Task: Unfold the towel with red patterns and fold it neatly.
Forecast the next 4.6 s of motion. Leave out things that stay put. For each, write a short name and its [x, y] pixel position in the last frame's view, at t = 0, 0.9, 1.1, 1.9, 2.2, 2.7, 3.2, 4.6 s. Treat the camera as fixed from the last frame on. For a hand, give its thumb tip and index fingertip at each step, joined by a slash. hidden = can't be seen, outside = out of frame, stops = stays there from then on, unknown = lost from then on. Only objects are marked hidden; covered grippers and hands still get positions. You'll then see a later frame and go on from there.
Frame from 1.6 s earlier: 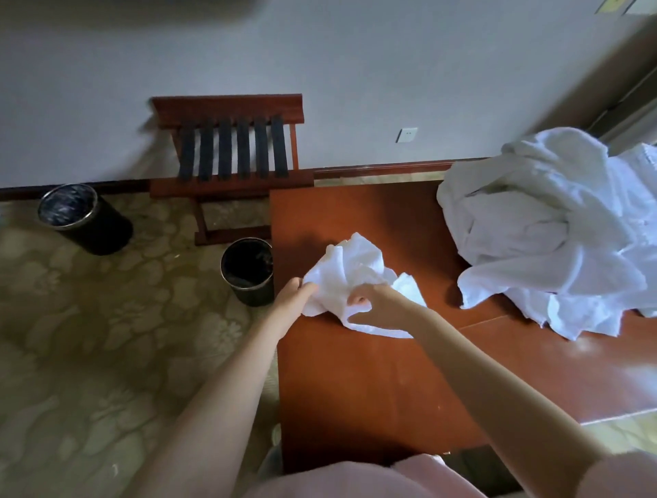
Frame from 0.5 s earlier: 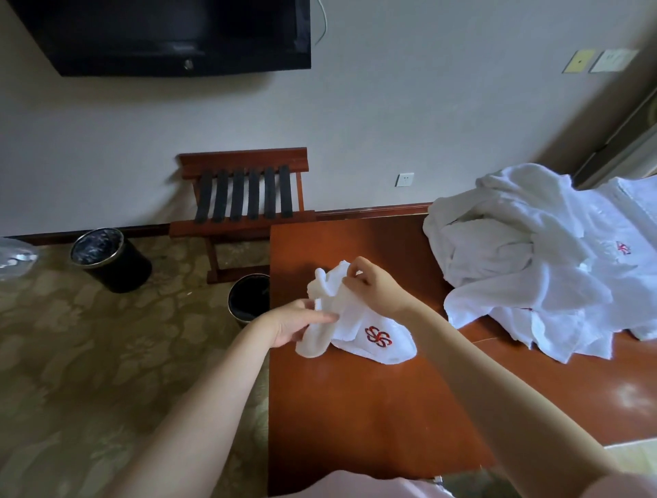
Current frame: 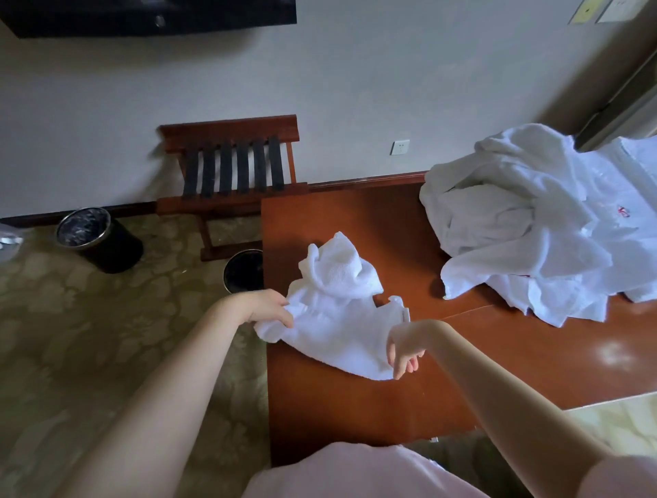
white towel with red flower emblem: [337, 313] [331, 288] [329, 265] [345, 293] [347, 266] [337, 303] [344, 300] [342, 261]
left hand: [293, 324]/[286, 321] [313, 226]/[300, 236] [318, 216]/[289, 229] [301, 230]/[294, 240] [288, 193]/[288, 197] [304, 278]/[300, 277] [306, 272]/[300, 269] [309, 248]/[301, 253]
right hand: [393, 376]/[395, 365] [361, 233]/[369, 238] [364, 205]/[370, 213] [350, 243]/[370, 242] [388, 211]/[378, 199] [368, 265]/[368, 266] [394, 257]/[392, 248] [375, 238]/[378, 229]

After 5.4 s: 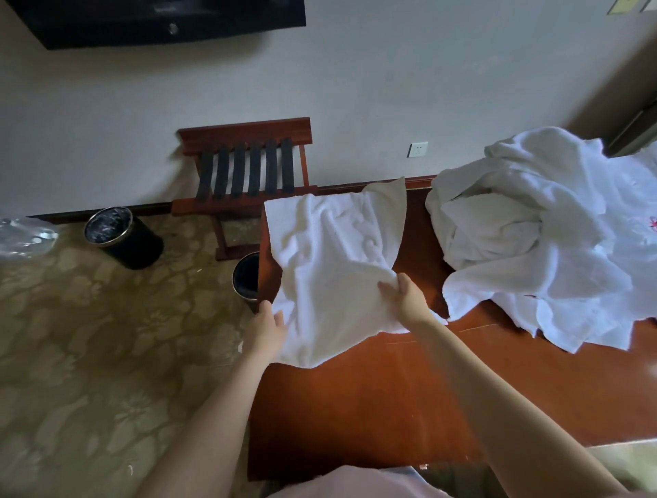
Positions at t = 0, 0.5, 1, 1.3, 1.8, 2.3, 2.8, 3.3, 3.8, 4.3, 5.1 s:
white towel with red flower emblem: [334, 272] [330, 294] [331, 321] [331, 339] [329, 350] [341, 364] [344, 381] [334, 371] [336, 374] [338, 382] [327, 402]
left hand: [274, 309]/[271, 316] [302, 389]/[285, 367] [265, 370]/[253, 363] [267, 439]/[254, 429] [264, 458]/[241, 443] [272, 469]/[244, 429] [260, 470]/[275, 464] [241, 483]/[240, 457] outside/[329, 482] outside [198, 400]/[208, 382]
right hand: [381, 281]/[391, 292] [385, 365]/[390, 323] [391, 361]/[409, 351] [444, 436]/[447, 424] [446, 457]/[443, 474] outside/[493, 482] outside/[322, 470] outside/[378, 487] outside/[386, 494] outside [483, 419]/[470, 394]

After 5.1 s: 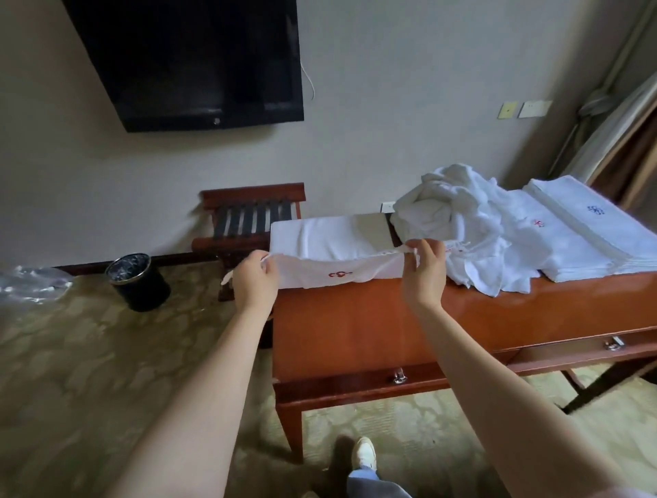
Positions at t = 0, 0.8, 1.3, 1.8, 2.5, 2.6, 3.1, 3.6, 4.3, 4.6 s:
white towel with red flower emblem: [334, 257] [335, 254] [341, 263] [334, 257] [333, 268] [333, 268] [332, 266] [333, 269] stops
left hand: [265, 258]/[268, 256] [269, 203]/[271, 209] [284, 225]/[285, 232] [282, 214]/[286, 217] [290, 231]/[290, 234] [291, 231]/[290, 234] [292, 228]/[289, 232] [295, 230]/[288, 232] [293, 235]/[298, 231] [297, 233]/[295, 232]
right hand: [411, 255]/[404, 245] [398, 202]/[394, 201] [384, 224]/[382, 224] [373, 215]/[372, 217] [362, 229]/[368, 235] [362, 228]/[368, 234] [364, 232]/[371, 233] [364, 230]/[372, 234] [357, 230]/[360, 231] [353, 233]/[360, 235]

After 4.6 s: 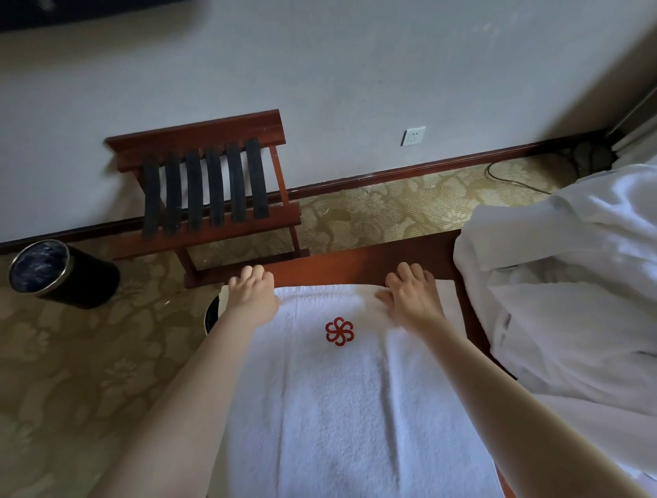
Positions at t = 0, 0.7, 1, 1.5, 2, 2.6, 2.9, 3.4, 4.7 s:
white towel with red flower emblem: [347, 395] [354, 443] [350, 454] [332, 276] [341, 320] [315, 211] [335, 334] [352, 408] [337, 346]
left hand: [270, 288]/[268, 282] [231, 346]/[242, 337] [192, 331]/[201, 314] outside/[33, 215] [51, 238]/[93, 222] [119, 226]/[140, 201] [176, 364]/[191, 338] outside [215, 333]/[226, 317]
right hand: [380, 289]/[393, 289] [423, 331]/[421, 329] [446, 311]/[446, 311] [545, 129]/[553, 149] [477, 140]/[490, 149] [436, 155]/[439, 157] [447, 294]/[452, 290] [451, 430]/[466, 442] [405, 281]/[412, 283]

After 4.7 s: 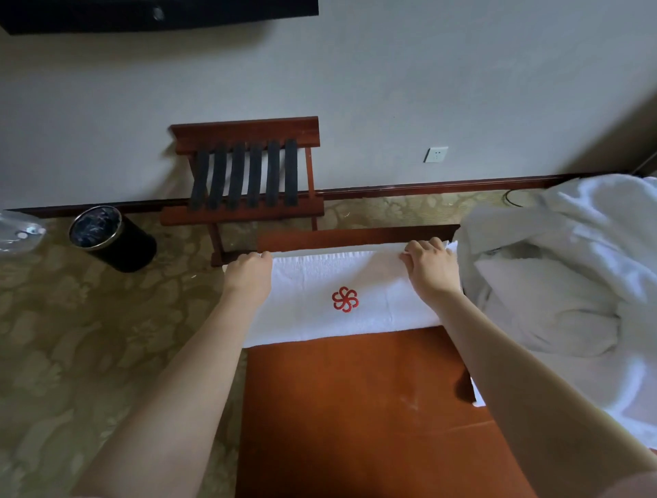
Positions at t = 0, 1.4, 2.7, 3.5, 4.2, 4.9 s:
white towel with red flower emblem: [344, 296] [343, 285] [343, 284] [345, 293] [340, 324] [333, 349]
left hand: [250, 270]/[259, 261] [267, 256]/[269, 239] [277, 268]/[267, 248] [248, 298]/[230, 279] [245, 341]/[244, 321] [264, 330]/[269, 316]
right hand: [406, 250]/[412, 254] [398, 241]/[406, 241] [333, 271]/[334, 252] [337, 294]/[344, 267] [346, 325]/[347, 297] [407, 338]/[414, 311]

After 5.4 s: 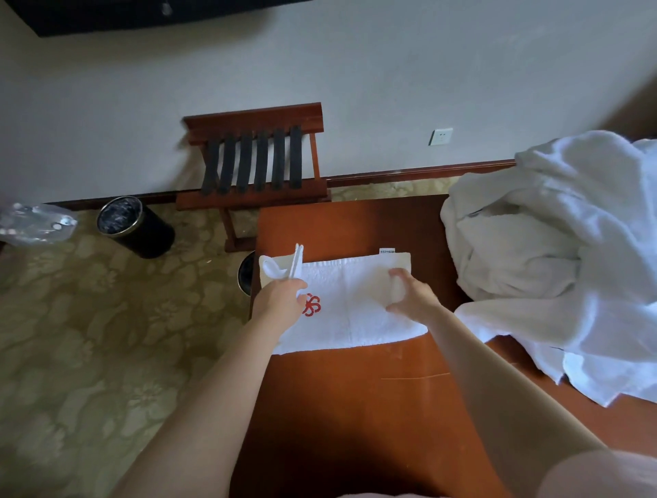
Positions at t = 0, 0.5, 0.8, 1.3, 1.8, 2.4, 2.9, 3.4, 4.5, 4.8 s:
white towel with red flower emblem: [337, 304] [325, 308] [318, 304] [302, 295] [403, 288] outside outside outside outside outside
left hand: [302, 290]/[304, 277] [282, 287]/[285, 280] [259, 282]/[260, 264] [242, 251]/[240, 230] [342, 234]/[338, 209] outside outside outside outside outside
right hand: [388, 307]/[389, 272] [370, 290]/[371, 263] [357, 276]/[353, 245] [364, 257]/[354, 224] [486, 248]/[470, 202] outside outside outside outside outside

